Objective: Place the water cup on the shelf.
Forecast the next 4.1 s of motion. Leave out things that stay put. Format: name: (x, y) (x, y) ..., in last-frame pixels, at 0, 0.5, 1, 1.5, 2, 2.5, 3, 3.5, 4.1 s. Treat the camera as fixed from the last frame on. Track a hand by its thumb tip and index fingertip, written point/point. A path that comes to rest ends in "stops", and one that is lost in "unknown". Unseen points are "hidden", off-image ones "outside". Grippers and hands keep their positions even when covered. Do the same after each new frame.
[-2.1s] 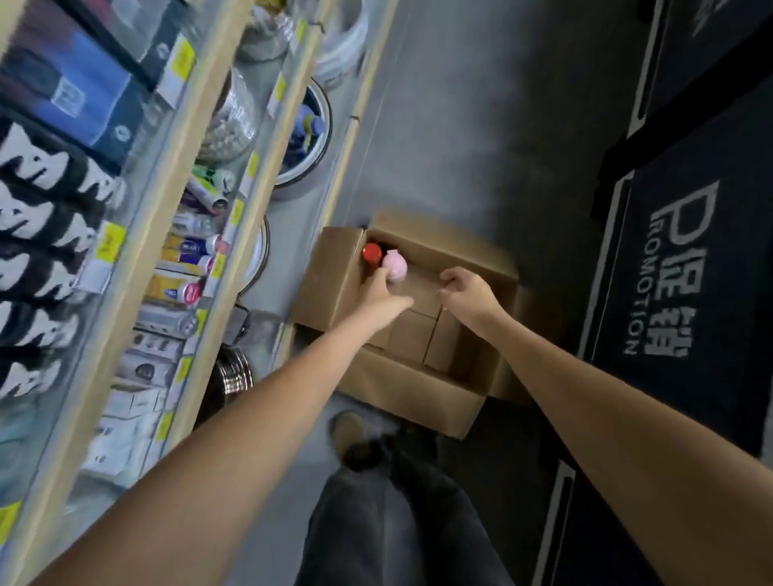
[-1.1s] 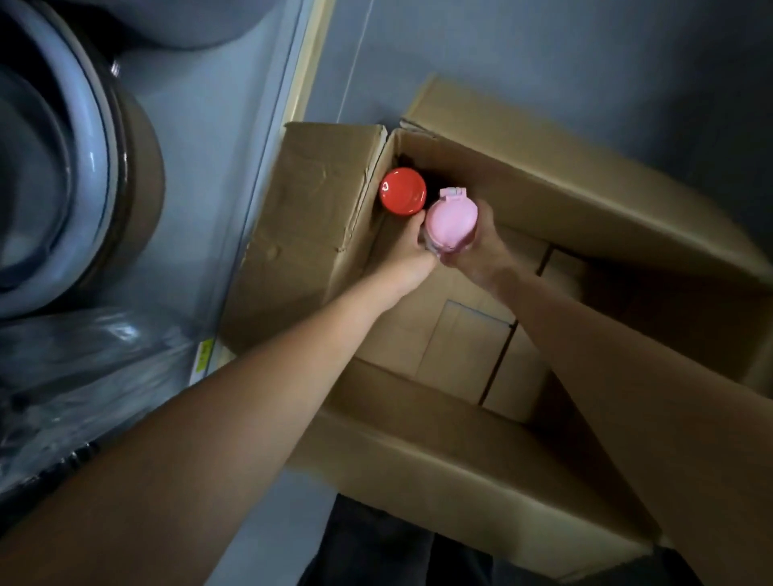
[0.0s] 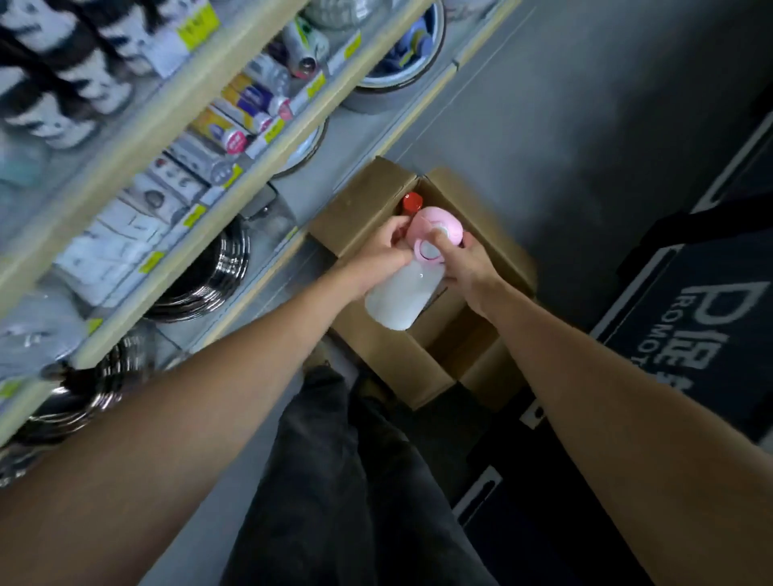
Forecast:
white thermos with pink flip lid: (412, 269) (122, 415) hidden hidden hidden hidden hidden hidden hidden
left hand: (422, 250)/(421, 221) (147, 421)/(134, 346) unknown
right hand: (423, 228)/(437, 231) (69, 350)/(123, 332) unknown

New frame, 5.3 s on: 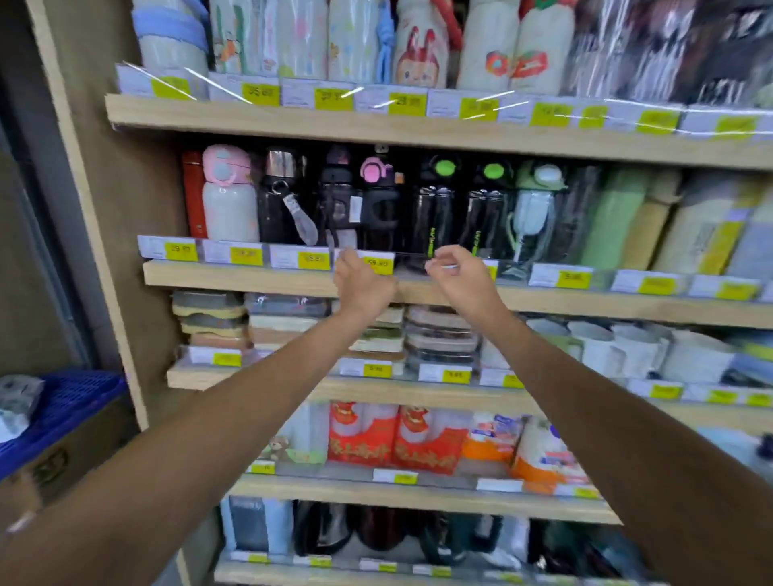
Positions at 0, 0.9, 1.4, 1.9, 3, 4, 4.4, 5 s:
left hand: (391, 276)/(345, 249) outside outside outside outside outside outside outside
right hand: (427, 263)/(430, 257) outside outside outside outside outside outside outside

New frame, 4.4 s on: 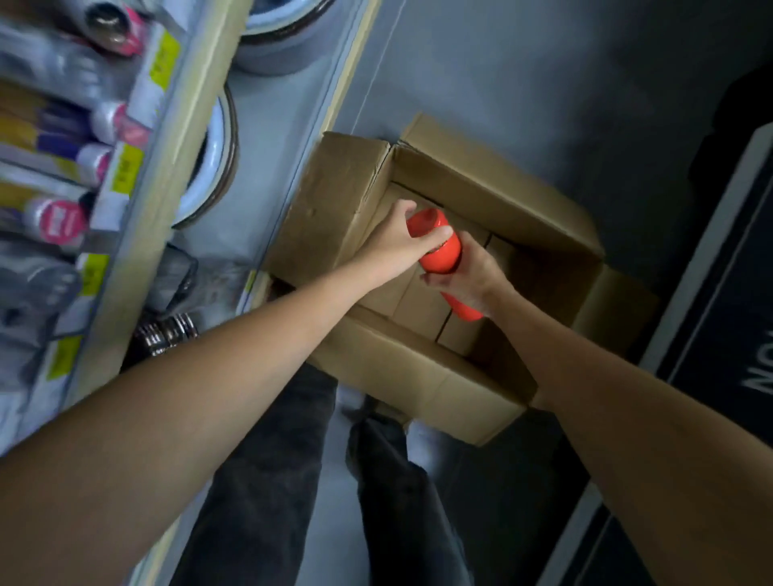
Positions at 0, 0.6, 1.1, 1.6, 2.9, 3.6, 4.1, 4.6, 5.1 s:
red thermos: (444, 262) (253, 536) outside hidden hidden hidden hidden hidden hidden
left hand: (447, 232)/(415, 205) outside/(195, 504) unknown
right hand: (421, 280)/(444, 249) outside/(230, 493) outside unknown

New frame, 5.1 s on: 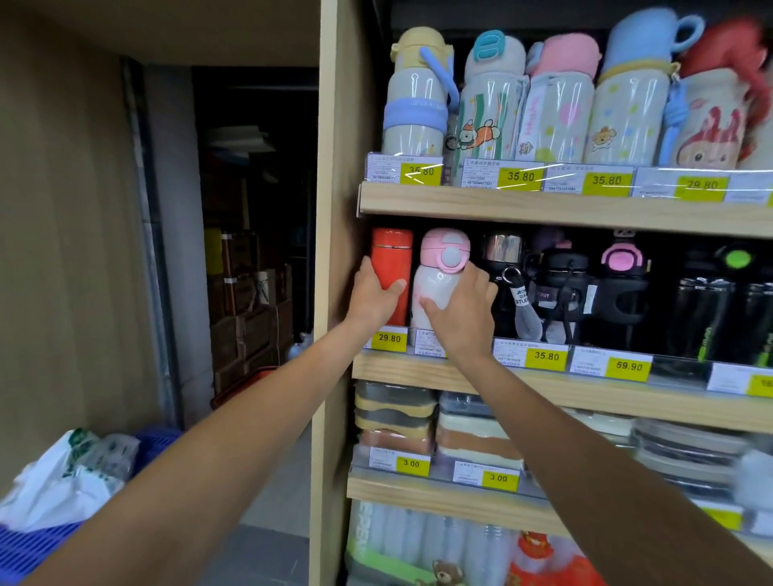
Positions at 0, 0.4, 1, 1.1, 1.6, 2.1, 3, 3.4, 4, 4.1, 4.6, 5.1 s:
left hand: (407, 280)/(373, 262) (440, 304)/(410, 261) (452, 313)/(424, 268) (451, 313)/(423, 268) (451, 318)/(427, 272) (426, 182)/(412, 150) (451, 123)/(386, 108) (427, 108)/(377, 92) (422, 113)/(375, 94) (440, 115)/(389, 107) (416, 118)/(393, 115) (428, 109)/(423, 78)
right hand: (424, 296)/(465, 266) (500, 296)/(525, 276) (517, 295)/(526, 293) (509, 293)/(521, 295) (511, 292)/(515, 303) (499, 187)/(492, 183) (447, 133)/(448, 135) (451, 122)/(454, 131) (438, 109)/(448, 105) (431, 118)/(441, 110) (438, 136)/(440, 127) (495, 103)/(496, 83)

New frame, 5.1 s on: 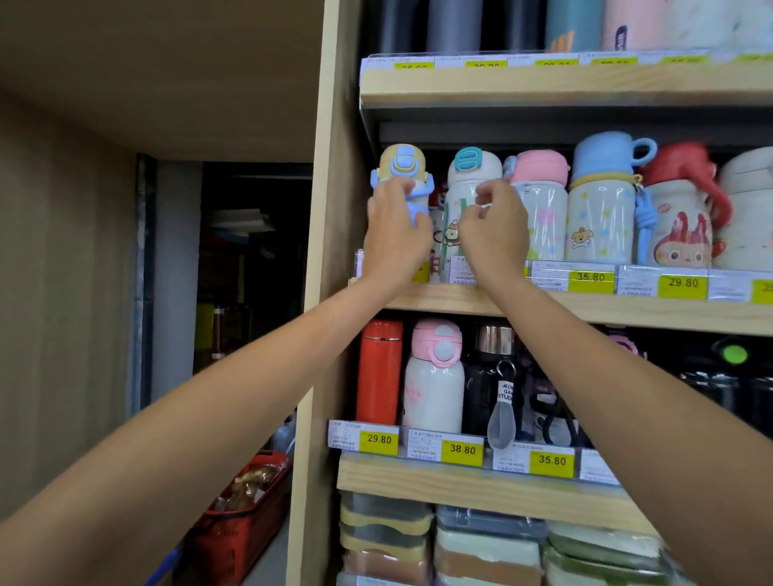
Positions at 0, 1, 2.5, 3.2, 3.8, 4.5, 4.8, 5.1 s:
left hand: (414, 212)/(409, 186) (463, 235)/(459, 228) (509, 242)/(521, 233) (513, 242)/(516, 236) (503, 235)/(514, 230) (504, 236)/(511, 238) (509, 233)/(502, 231) (511, 232)/(503, 228)
right hand: (476, 208)/(476, 190) (482, 242)/(478, 236) (559, 231)/(563, 211) (550, 243)/(545, 224) stops

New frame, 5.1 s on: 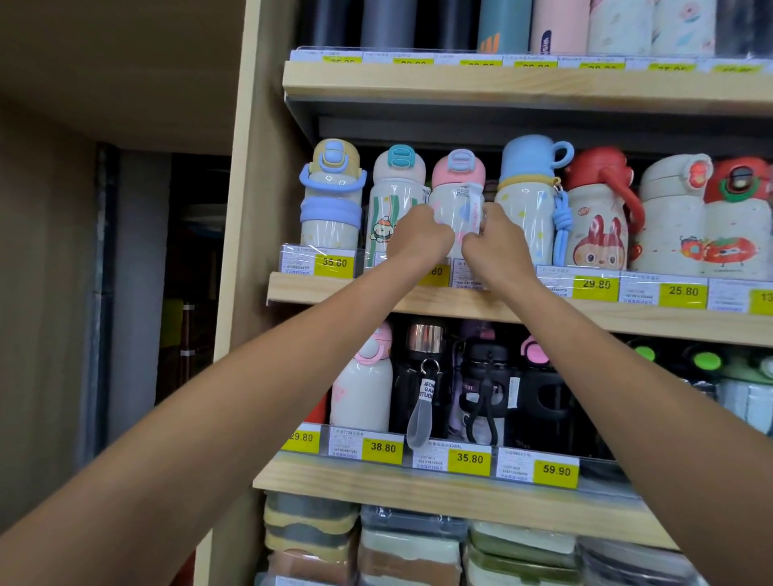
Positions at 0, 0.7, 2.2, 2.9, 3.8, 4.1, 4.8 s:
rabbit bottle with red lid and handle: (598, 209) (598, 209) (598, 209) (608, 206) (619, 211) (630, 210) (630, 210)
left hand: (438, 231)/(433, 227) (513, 219)/(515, 210) (495, 247)/(506, 236) (589, 249)/(597, 235) (567, 249)/(590, 247) (601, 224)/(608, 197) (654, 266)/(674, 259)
right hand: (474, 239)/(471, 221) (569, 228)/(574, 210) (545, 240)/(544, 213) (628, 235)/(612, 207) (619, 244)/(620, 199) (673, 231)/(673, 197) (697, 254)/(692, 231)

